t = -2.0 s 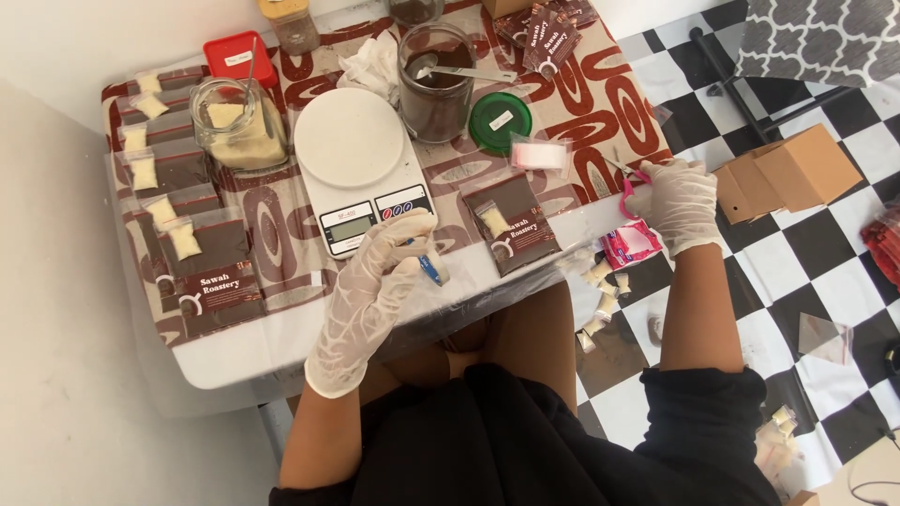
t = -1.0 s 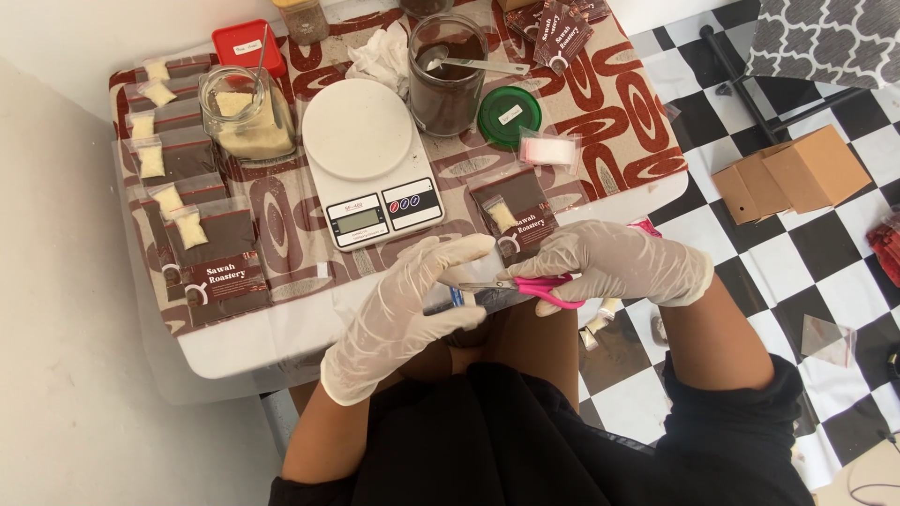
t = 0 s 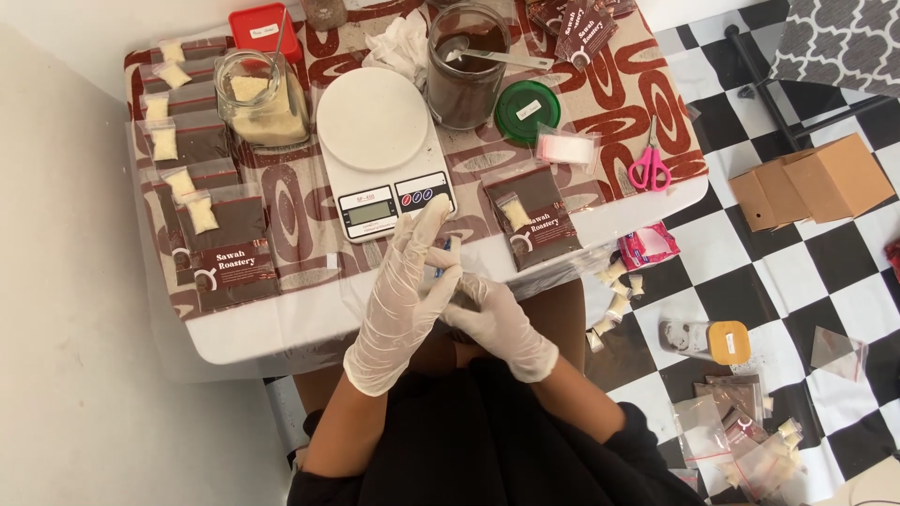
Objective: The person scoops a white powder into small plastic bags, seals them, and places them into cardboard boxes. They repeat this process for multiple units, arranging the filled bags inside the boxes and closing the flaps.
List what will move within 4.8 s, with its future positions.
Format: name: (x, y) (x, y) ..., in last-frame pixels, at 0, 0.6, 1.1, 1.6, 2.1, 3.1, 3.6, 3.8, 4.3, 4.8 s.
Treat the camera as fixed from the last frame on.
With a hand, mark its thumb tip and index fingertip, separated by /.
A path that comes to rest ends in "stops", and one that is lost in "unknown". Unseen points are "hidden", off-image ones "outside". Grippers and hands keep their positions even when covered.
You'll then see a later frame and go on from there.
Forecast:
roll of clear tape: (447, 256) (449, 271) (419, 269) stops
left hand: (465, 265)/(444, 204) (459, 264)/(398, 193) (395, 331)/(377, 209) (464, 295)/(431, 214) (433, 277)/(409, 292) (415, 324)/(429, 290) (434, 319)/(444, 288) (431, 319)/(444, 289) stops
right hand: (441, 316)/(444, 299) (448, 307)/(448, 301) (443, 252)/(433, 221) (436, 239)/(433, 225) (444, 288)/(449, 288) (527, 187)/(520, 139) (508, 209)/(516, 136) (498, 186)/(510, 125) (510, 195)/(512, 130) (507, 197)/(524, 137)

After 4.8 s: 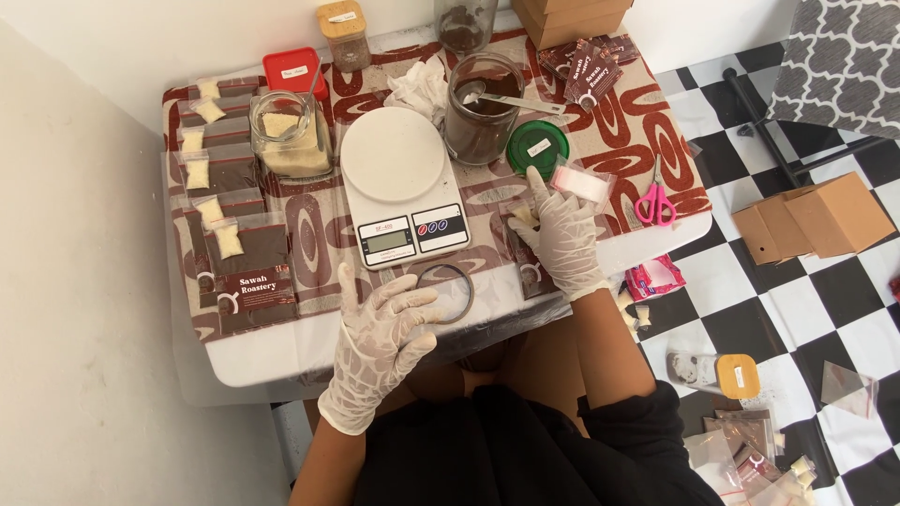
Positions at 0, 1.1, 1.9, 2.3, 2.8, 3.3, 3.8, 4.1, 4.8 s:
brown coffee pouch with white powder sachet: (526, 253) (512, 250) (521, 292) (499, 312) (465, 337) (425, 330) (422, 335) (424, 343) (430, 343)
left hand: (437, 341)/(448, 315) (506, 260)/(481, 207) (544, 276)/(534, 263) (521, 303)/(508, 284) (471, 316)/(468, 306) (420, 302)/(414, 288) (421, 293)/(418, 282) (423, 296)/(423, 285) (435, 304)/(434, 292)
right hand: (514, 225)/(532, 168) (522, 231)/(511, 182) (539, 258)/(539, 214) (522, 282)/(528, 237) (485, 319)/(483, 270) (425, 303)/(418, 251) (447, 295)/(460, 290) (441, 290)/(457, 294) (442, 303)/(453, 295)

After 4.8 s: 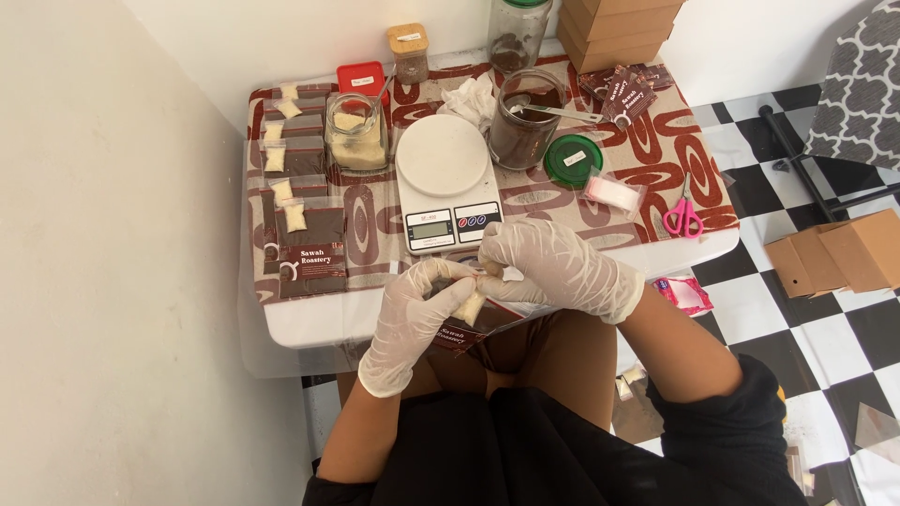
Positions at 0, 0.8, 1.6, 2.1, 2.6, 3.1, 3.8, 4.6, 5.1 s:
roll of clear tape: (473, 270) (473, 270) (473, 270) (473, 270) (473, 270) (473, 270) (473, 270) (501, 284) (544, 199)
brown coffee pouch with white powder sachet: (471, 318) (467, 305) (468, 310) (471, 309) (480, 321) (399, 316) (327, 270) (311, 266) (302, 275)
left hand: (477, 284)/(477, 274) (467, 281)/(462, 267) (470, 285)/(463, 277) (470, 289)/(466, 277) (480, 303)/(475, 293) (366, 275)/(362, 267) (360, 284)/(292, 237) (370, 275)/(300, 235) (420, 294)/(382, 248)
right hand: (485, 281)/(496, 274) (469, 281)/(479, 253) (479, 279)/(472, 262) (478, 280)/(472, 276) (488, 296)/(485, 300) (411, 294)/(406, 273) (332, 253)/(330, 203) (480, 315)/(498, 238) (525, 227)/(553, 161)

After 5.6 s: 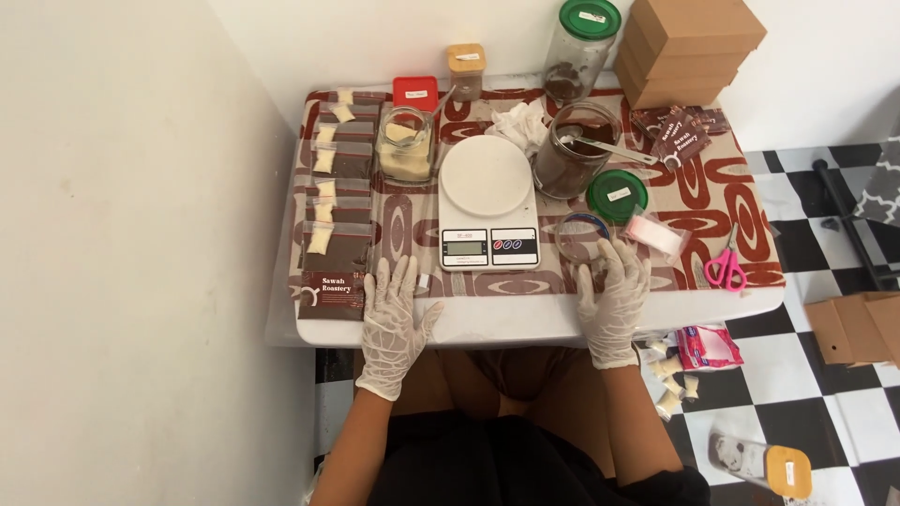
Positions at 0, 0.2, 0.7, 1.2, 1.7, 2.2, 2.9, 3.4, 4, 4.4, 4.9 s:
roll of clear tape: (581, 238) (581, 238) (581, 238) (581, 238) (581, 238) (581, 238) (587, 228) (604, 195) stops
loose green jar lid: (617, 195) (617, 195) (617, 195) (617, 195) (617, 195) (617, 195) (617, 195) (633, 153) stops
left hand: (445, 306)/(416, 260) (438, 304)/(419, 263) (435, 303)/(421, 264) (437, 301)/(421, 264) (438, 305)/(419, 265) (434, 306)/(419, 271) (430, 303)/(420, 269) (426, 299)/(417, 267) (557, 307)/(554, 277) (641, 338)/(673, 284) (637, 343)/(667, 287)
right hand: (579, 267)/(601, 241) (582, 269)/(592, 247) (583, 267)/(595, 245) (581, 267)/(595, 246) (579, 268)/(586, 258) (588, 269)/(592, 282) (582, 253)/(580, 248) (600, 213)/(596, 211) (623, 391)/(619, 378) (632, 429)/(629, 431) (765, 385)/(769, 380)

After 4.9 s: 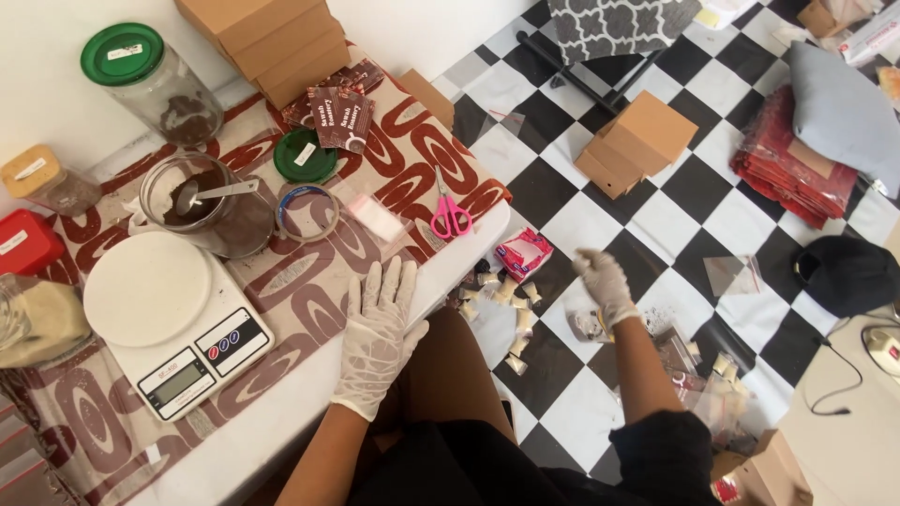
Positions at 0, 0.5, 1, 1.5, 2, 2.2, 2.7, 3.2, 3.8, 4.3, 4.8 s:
small cardboard box with hinged lid: (427, 98) (427, 98) (427, 98) (427, 98) (420, 102) (449, 88) (352, 275) (210, 464) (217, 428) (210, 398) (174, 431)
left hand: (429, 328)/(413, 267) (425, 321)/(409, 262) (422, 331)/(407, 269) (427, 326)/(409, 268) (424, 318)/(412, 270) (432, 335)/(410, 268) (398, 371)/(333, 350) (267, 498)/(113, 480) (255, 504)/(90, 466) (191, 489)/(75, 412) (220, 502)/(47, 487)
right hand: (571, 262)/(574, 254) (650, 218)/(665, 190) (676, 191)/(677, 176) (522, 87)/(521, 85) (437, 123)/(451, 125) (470, 101)/(475, 107) (424, 302)/(419, 305) (240, 470)/(224, 463) (259, 349)/(268, 302) (229, 329)/(242, 289) (212, 387)/(188, 344)

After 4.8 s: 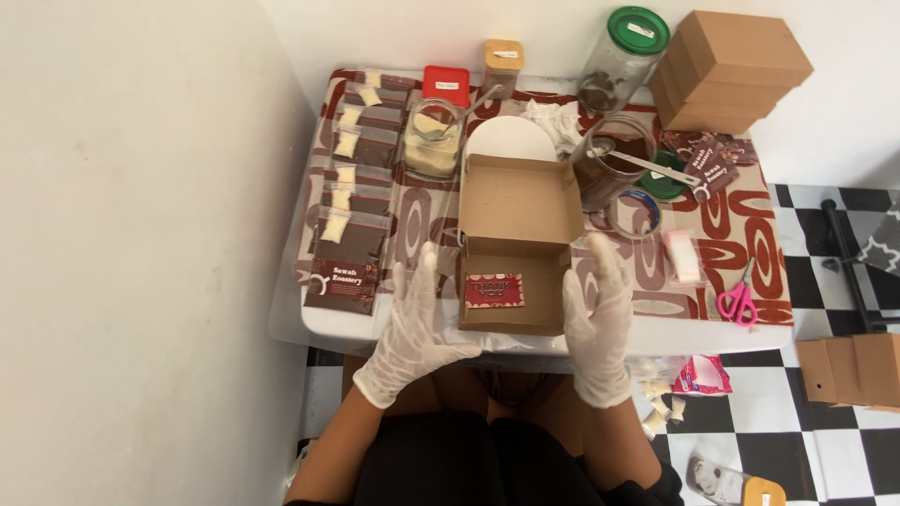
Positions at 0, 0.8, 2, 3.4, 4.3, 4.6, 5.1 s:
brown coffee pouch with white powder sachet: (346, 261) (356, 261) (498, 291) (511, 295) hidden hidden hidden
brown coffee pouch with white powder sachet: (363, 205) (363, 205) (363, 205) (352, 241) (521, 287) (502, 290) (510, 290)
left hand: (493, 348)/(428, 249) (316, 247)/(302, 216) (476, 319)/(477, 286) (337, 222)/(309, 196) (487, 297)/(467, 282) (460, 265)/(451, 256) (461, 217)/(447, 212)
right hand: (556, 275)/(579, 239) (357, 297)/(395, 278) (500, 279)/(508, 261) (368, 252)/(390, 199) (526, 261)/(497, 246) (499, 294)/(514, 268) (556, 213)/(568, 199)

